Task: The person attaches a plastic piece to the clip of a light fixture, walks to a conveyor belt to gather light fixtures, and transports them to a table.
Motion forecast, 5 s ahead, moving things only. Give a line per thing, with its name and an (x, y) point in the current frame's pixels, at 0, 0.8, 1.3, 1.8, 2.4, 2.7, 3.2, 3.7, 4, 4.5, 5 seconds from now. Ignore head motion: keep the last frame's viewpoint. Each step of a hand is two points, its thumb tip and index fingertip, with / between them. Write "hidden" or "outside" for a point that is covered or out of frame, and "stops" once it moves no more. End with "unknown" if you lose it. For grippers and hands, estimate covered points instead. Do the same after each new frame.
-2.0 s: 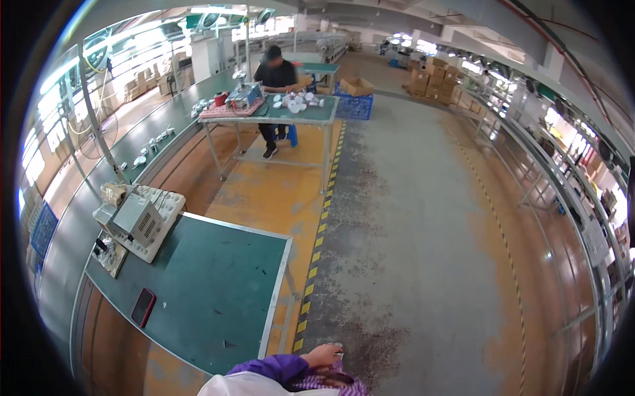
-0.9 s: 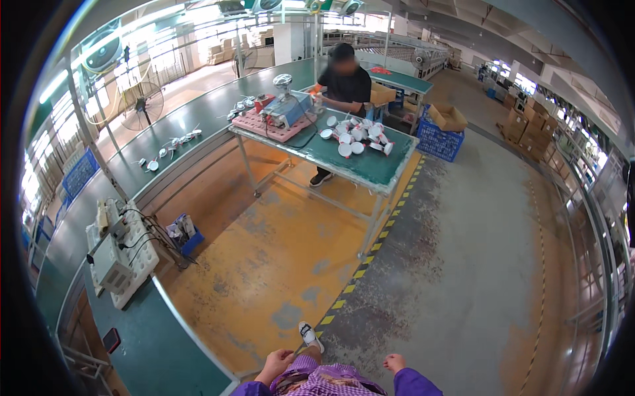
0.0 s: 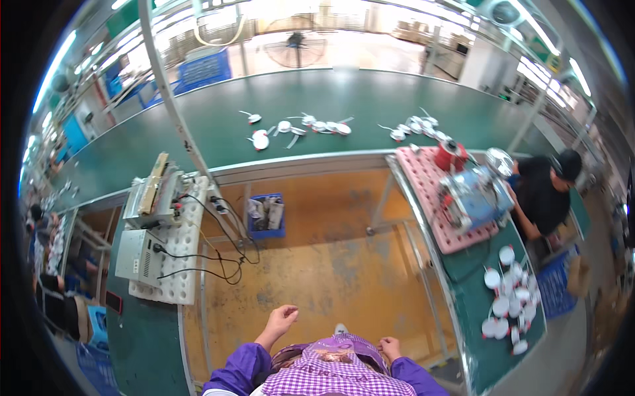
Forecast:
bunch of white light fixtures with red clips: (260, 141) (260, 141) (260, 141) (260, 139) (262, 120) (258, 124) (243, 118) (261, 108) (285, 110) (297, 121) (298, 117)
left hand: (296, 311)/(296, 308) (247, 154)/(250, 159) (252, 149)/(248, 154) (252, 145)/(249, 149) (270, 124)/(268, 126) (269, 132)/(267, 134) (242, 115)/(239, 120) (261, 108)/(260, 115) (299, 119)/(301, 117) (298, 133)/(298, 133) (294, 135)/(294, 138)
right hand: (380, 338)/(379, 339) (302, 157)/(299, 152) (286, 139)/(284, 137) (295, 124)/(297, 124) (300, 125)/(302, 124) (310, 111)/(312, 113) (360, 134)/(360, 135) (349, 122)/(346, 126) (311, 114)/(312, 121) (293, 119)/(295, 126) (287, 119)/(293, 118)

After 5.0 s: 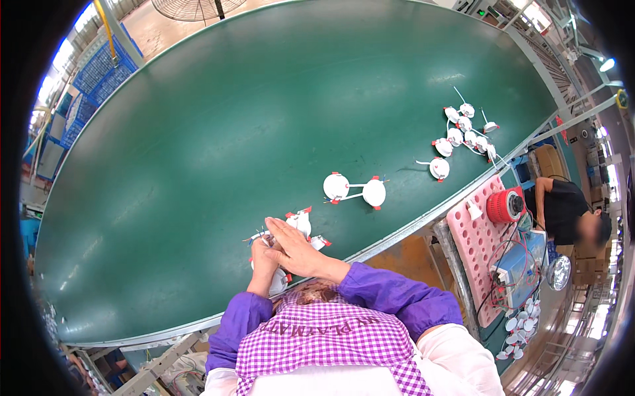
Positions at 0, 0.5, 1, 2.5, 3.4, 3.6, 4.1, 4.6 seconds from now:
bunch of white light fixtures with red clips: (291, 246) (258, 242) (246, 249) (284, 234) (324, 219) (350, 203) (399, 168) (409, 146)
left hand: (281, 238)/(281, 238) (251, 235)/(254, 232) (239, 239)/(238, 239) (293, 232)/(288, 234) (297, 188)/(299, 197) (324, 167)/(330, 179) (389, 132)/(390, 142) (419, 121)/(407, 126)
right hand: (268, 250)/(269, 221) (363, 182)/(364, 181) (349, 195)/(349, 191) (292, 265)/(294, 248) (440, 126)/(445, 129) (435, 133)/(433, 137) (471, 135)/(481, 138) (467, 118)/(460, 120)

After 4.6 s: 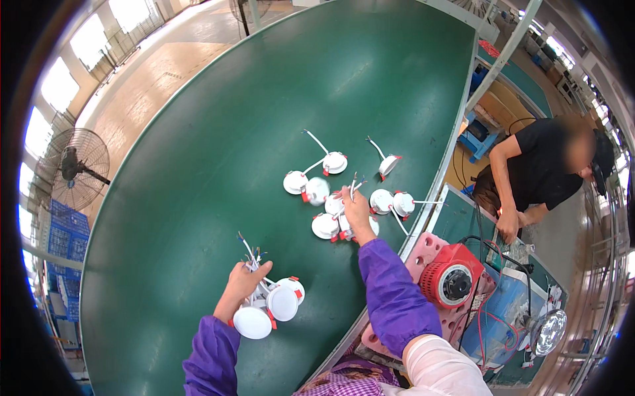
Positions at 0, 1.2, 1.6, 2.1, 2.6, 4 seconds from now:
bunch of white light fixtures with red clips: (270, 305) (304, 210) (324, 203) (299, 218) (282, 262) (250, 339)
bunch of white light fixtures with red clips: (342, 220) (422, 212) (421, 209) (413, 214) (413, 193) (316, 185)
left hand: (267, 265)/(260, 277) (312, 182)/(308, 177) (332, 178)/(326, 173) (307, 184)/(300, 193) (294, 230)/(288, 237) (243, 308)/(245, 314)
right hand: (343, 187)/(337, 194) (437, 210)/(433, 202) (429, 183)/(423, 188) (421, 169)/(416, 171) (379, 179)/(384, 182) (303, 152)/(305, 157)

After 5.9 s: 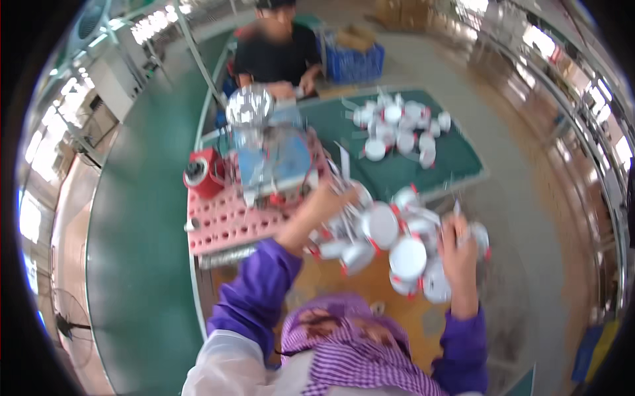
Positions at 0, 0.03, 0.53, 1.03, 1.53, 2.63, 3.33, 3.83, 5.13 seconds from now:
bunch of white light fixtures with red clips: (355, 230) (374, 233) (497, 258) (529, 269) (556, 307) outside hidden hidden hidden
bunch of white light fixtures with red clips: (432, 252) (447, 258) (538, 302) (547, 319) (567, 348) hidden hidden hidden hidden
left hand: (359, 201)/(354, 204) (381, 200)/(377, 202) (533, 234)/(530, 239) (560, 264)/(556, 264) (579, 309)/(576, 308) unknown
right hand: (445, 233)/(443, 238) (463, 237)/(460, 241) (548, 293)/(546, 295) (554, 324)/(553, 324) (571, 349)/(571, 349) unknown

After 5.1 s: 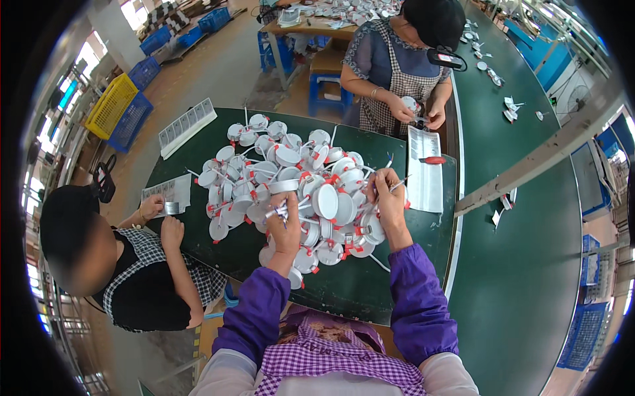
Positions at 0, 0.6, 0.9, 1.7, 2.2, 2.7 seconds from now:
bunch of white light fixtures with red clips: (303, 220) (310, 230) (310, 229) (304, 233) stops
bunch of white light fixtures with red clips: (359, 213) (370, 228) (372, 233) stops
round white light fixture: (408, 106) (408, 106) (408, 106) (395, 141) (371, 170) (353, 187)
left hand: (292, 195)/(293, 199) (309, 222)/(287, 198) (304, 239)/(288, 202) (300, 296)/(265, 258) (297, 283)/(255, 255) (279, 299)/(247, 283)
right hand: (378, 172)/(373, 180) (384, 207)/(383, 207) (383, 221)/(389, 212) (387, 154)/(393, 135) (380, 170)/(376, 163) (441, 193)/(428, 171)

